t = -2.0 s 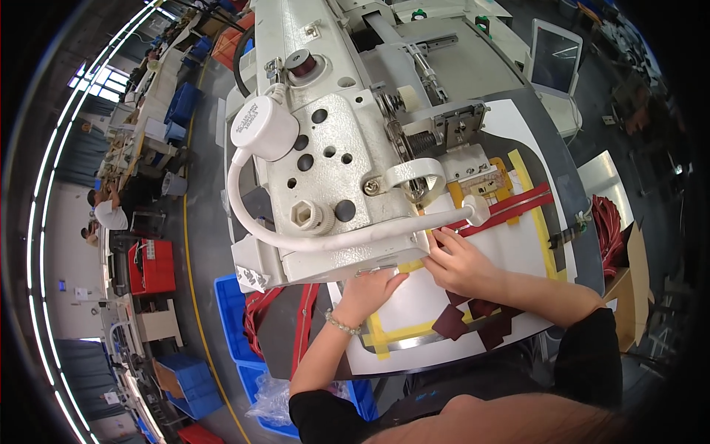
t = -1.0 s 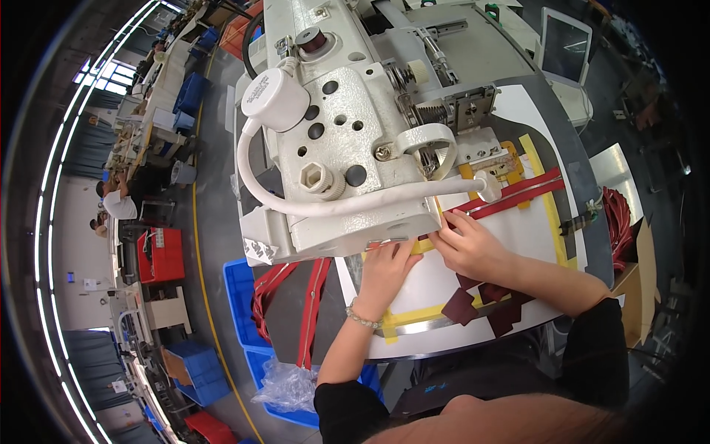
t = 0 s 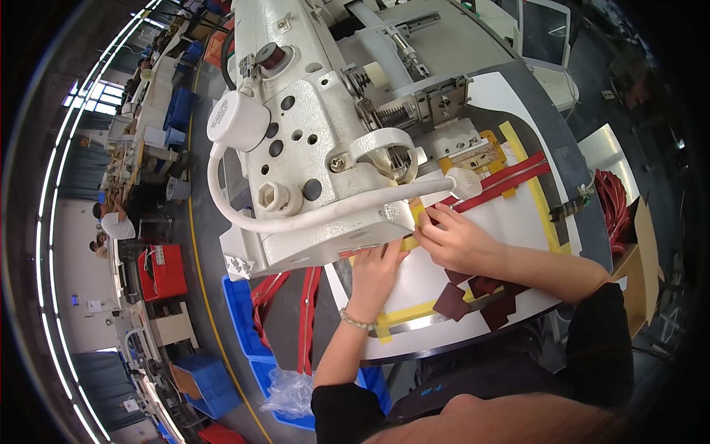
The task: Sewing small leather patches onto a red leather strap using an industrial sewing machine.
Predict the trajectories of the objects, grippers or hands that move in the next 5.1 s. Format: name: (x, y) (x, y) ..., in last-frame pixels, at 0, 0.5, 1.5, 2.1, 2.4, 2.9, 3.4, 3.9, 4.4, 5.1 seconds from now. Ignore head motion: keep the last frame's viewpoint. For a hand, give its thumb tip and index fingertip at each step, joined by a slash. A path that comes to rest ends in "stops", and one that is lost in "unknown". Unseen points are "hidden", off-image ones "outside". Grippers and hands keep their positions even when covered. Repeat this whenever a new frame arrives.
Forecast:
red zipper strap with leather end patch: (491, 188) (490, 188) (489, 176) (486, 184) (483, 189) (492, 184) (495, 182) (495, 191) (497, 192) (529, 204)
left hand: (404, 255)/(401, 228) (403, 254)/(399, 229) (391, 246)/(388, 222) (398, 252)/(384, 239) (415, 253)/(389, 219) (420, 249)/(382, 211) (422, 250)/(391, 249) (422, 251)/(395, 253) (422, 250)/(395, 253) (419, 248)/(395, 241)
right hand: (435, 244)/(423, 229) (437, 244)/(427, 233) (440, 241)/(437, 232) (440, 244)/(436, 234) (439, 242)/(438, 234) (426, 189)/(428, 173) (438, 215)/(435, 195) (431, 210)/(436, 211) (421, 197)/(425, 207) (446, 226)/(458, 223)

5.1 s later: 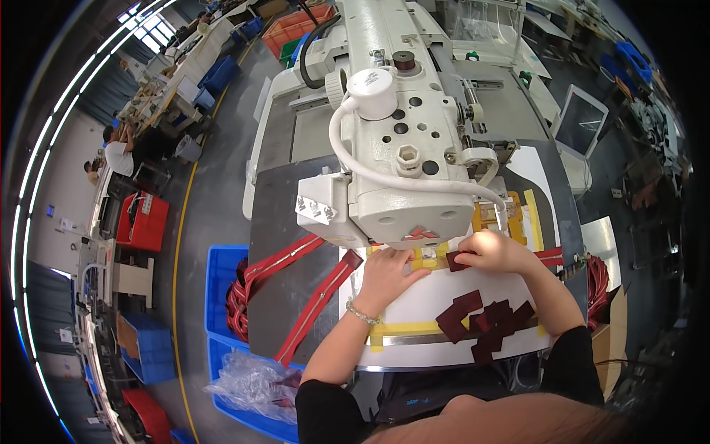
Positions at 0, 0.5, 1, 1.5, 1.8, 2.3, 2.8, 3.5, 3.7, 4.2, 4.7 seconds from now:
red zipper strap with leather end patch: (532, 259) (538, 260) (530, 261) (481, 290) (472, 294) (468, 297) (463, 297) (467, 285) (441, 310) (367, 309) (367, 309)
left hand: (429, 273)/(409, 261) (434, 275)/(430, 254) (433, 272)/(424, 247) (428, 269)/(419, 276) (405, 263)/(415, 277) (407, 270)/(416, 281) (422, 267)/(408, 284) (418, 260)/(404, 276) (407, 261)/(398, 280) (363, 268)/(343, 241) (358, 307)/(344, 274)
right hand: (459, 260)/(469, 261) (465, 262)/(470, 259) (466, 261)/(472, 260) (450, 308)/(456, 301) (437, 288)/(452, 292) (439, 278)/(452, 290) (438, 289)/(444, 292) (490, 305)/(454, 268) (482, 336)/(445, 327) (454, 348)/(432, 330) (463, 364)/(443, 350)

